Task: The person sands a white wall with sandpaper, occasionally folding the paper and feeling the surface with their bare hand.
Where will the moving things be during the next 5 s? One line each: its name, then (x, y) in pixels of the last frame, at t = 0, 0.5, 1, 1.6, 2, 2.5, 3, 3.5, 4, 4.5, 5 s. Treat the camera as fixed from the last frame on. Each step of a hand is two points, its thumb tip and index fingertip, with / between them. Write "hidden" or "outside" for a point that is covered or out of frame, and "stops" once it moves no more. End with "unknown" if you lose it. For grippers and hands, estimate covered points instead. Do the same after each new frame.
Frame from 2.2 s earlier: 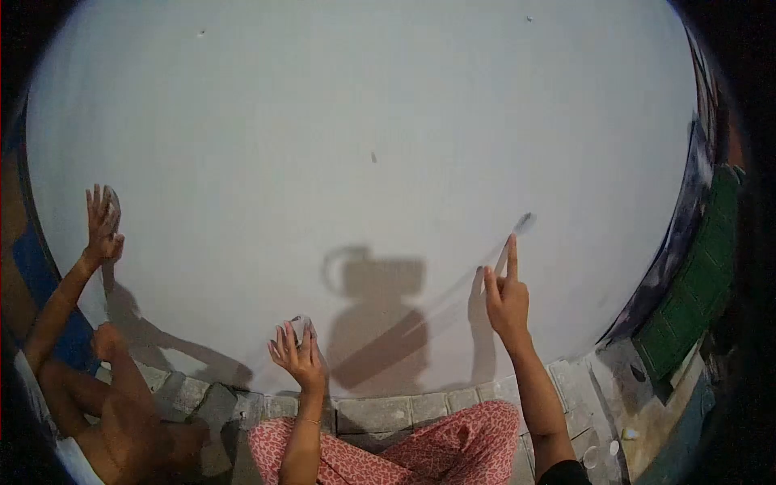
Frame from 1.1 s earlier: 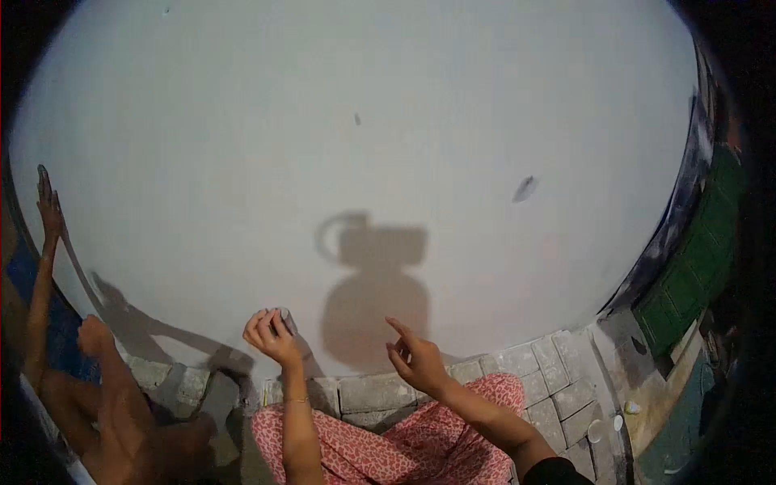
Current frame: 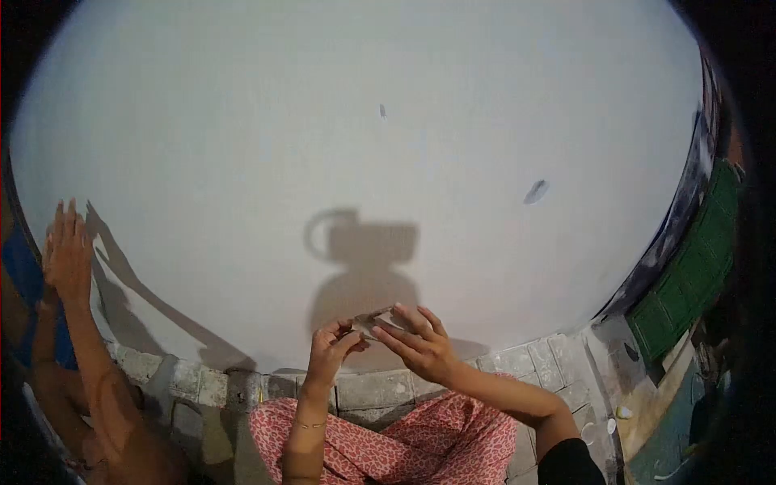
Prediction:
folded gray-brown sandpaper: (375, 325) (404, 120) (395, 126) (389, 131) (382, 137) (380, 132) (381, 134) (382, 134) (388, 148) (435, 145) (511, 63)
left hand: (357, 330)/(358, 325) (342, 325)/(333, 309) (354, 320)/(321, 294) stops
right hand: (399, 342)/(379, 323) (408, 140)/(391, 122) (392, 161)/(373, 129) (397, 159)/(383, 128) (395, 162)/(383, 127) (394, 160)/(382, 124) (399, 165)/(388, 130) (396, 164)/(387, 127) (405, 177)/(393, 142) (447, 175)/(436, 144) (493, 97)/(497, 62)

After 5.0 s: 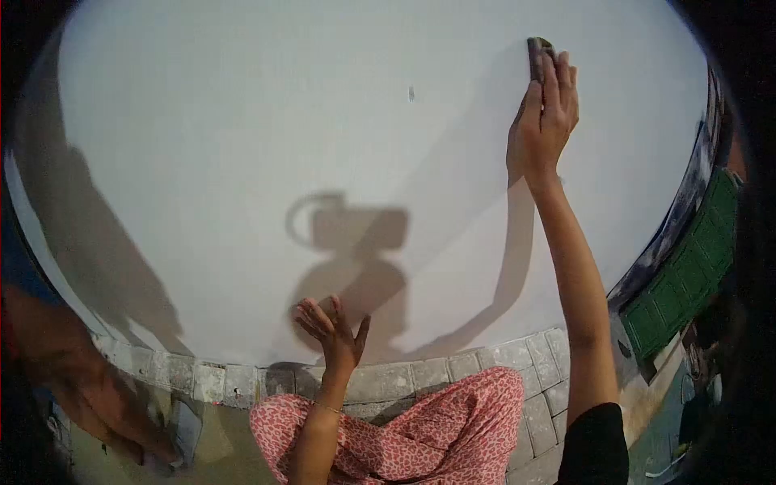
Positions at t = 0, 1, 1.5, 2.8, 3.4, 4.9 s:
folded gray-brown sandpaper: (542, 59) (377, 276) (601, 139) (555, 211) (466, 227) (379, 310)
left hand: (367, 318)/(332, 295) (370, 325)/(333, 302) (373, 327)/(332, 301) (368, 328)/(335, 306) (373, 330)/(336, 307) (354, 321)/(352, 315)
right hand: (521, 91)/(529, 57) (398, 287)/(376, 268) (570, 150)/(594, 132) (527, 224)/(550, 201) (453, 249)/(461, 220) (646, 437)/(585, 472)

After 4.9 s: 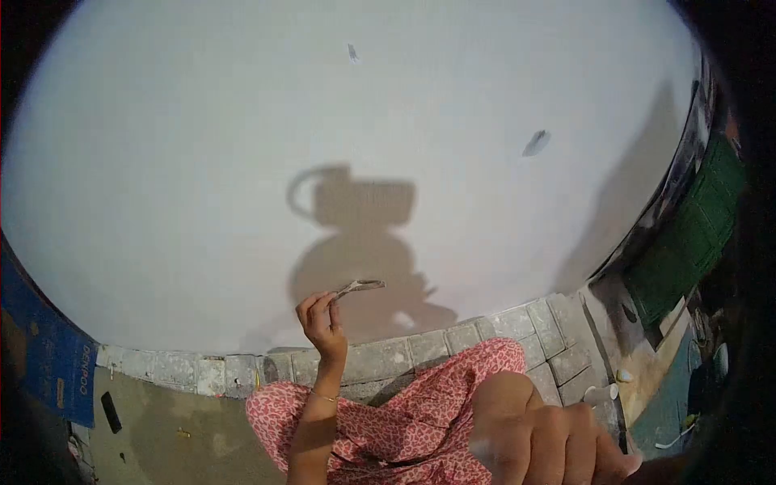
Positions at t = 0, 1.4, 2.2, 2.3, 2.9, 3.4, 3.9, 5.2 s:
folded gray-brown sandpaper: (360, 287) (251, 239) (376, 57) (388, 51) (486, 77) (453, 67) (479, 137) hidden
left hand: (335, 301)/(332, 295) (247, 229)/(242, 235) (425, 109)/(397, 61) (427, 93)/(399, 49) (490, 106)/(495, 47) (463, 65)/(454, 10) (499, 157)/(514, 109) unknown
right hand: (644, 456)/outside (442, 330)/(436, 341) (423, 331)/(419, 334) stops

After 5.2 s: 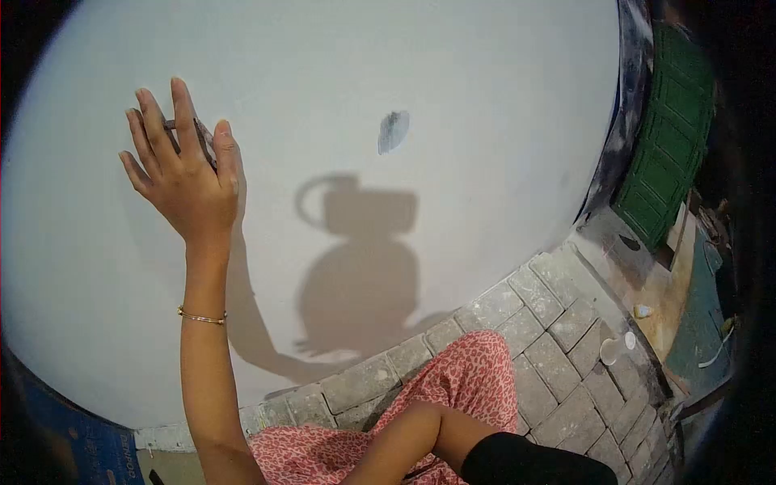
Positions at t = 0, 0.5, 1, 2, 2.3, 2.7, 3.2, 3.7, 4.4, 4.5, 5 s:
folded gray-brown sandpaper: hidden hidden (189, 144) (247, 290) (235, 321) (221, 330) (225, 325) (213, 322) (248, 334) (254, 332) (277, 338)

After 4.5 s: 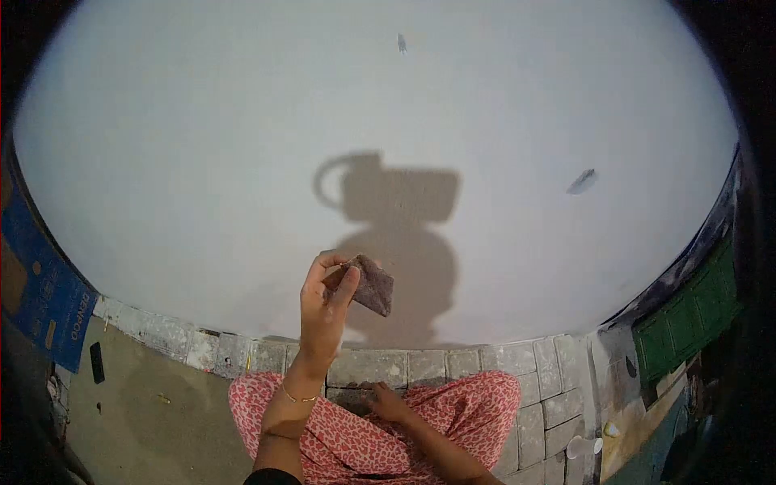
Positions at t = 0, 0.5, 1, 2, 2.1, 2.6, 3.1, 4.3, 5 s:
folded gray-brown sandpaper: (367, 284) (381, 299) (389, 368) (396, 358) (397, 357) (394, 354) (392, 362) (409, 353) (499, 335)
left hand: (355, 270)/(351, 260) (386, 289)/(384, 285) (396, 341)/(392, 341) (392, 344)/(392, 338) (394, 345)/(393, 336) (394, 345)/(389, 334) (393, 346)/(387, 337) (398, 341)/(391, 333) (389, 293)/(353, 264)
right hand: (362, 398)/(365, 384) (439, 331)/(406, 331) (418, 347)/(400, 346) (414, 349)/(414, 349) (414, 349)/(414, 349) (412, 353)/(411, 353) (409, 357)/(407, 349) (413, 352)/(412, 352) (479, 343)/(484, 335)

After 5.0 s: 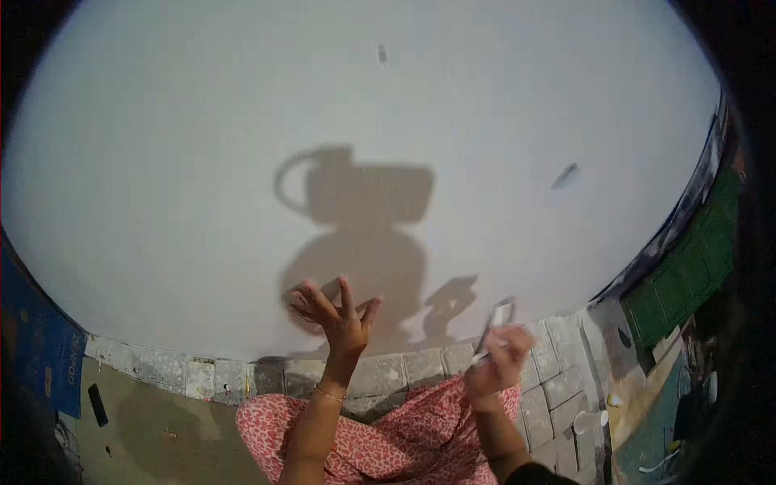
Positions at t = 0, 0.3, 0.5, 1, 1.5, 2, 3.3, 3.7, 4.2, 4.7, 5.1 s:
folded gray-brown sandpaper: (496, 330) (527, 230) (488, 213) (463, 206) (463, 205) (386, 152) (505, 97) (546, 147) (559, 182) (582, 161) (457, 69)
right hand: (477, 340)/(481, 332) (507, 251)/(504, 236) (467, 233)/(463, 215) (450, 223)/(440, 201) (450, 225)/(439, 202) (394, 185)/(372, 166) (497, 139)/(487, 102) (520, 191)/(523, 153) (537, 218)/(551, 181) (533, 198)/(553, 162) (440, 159)/(426, 113)

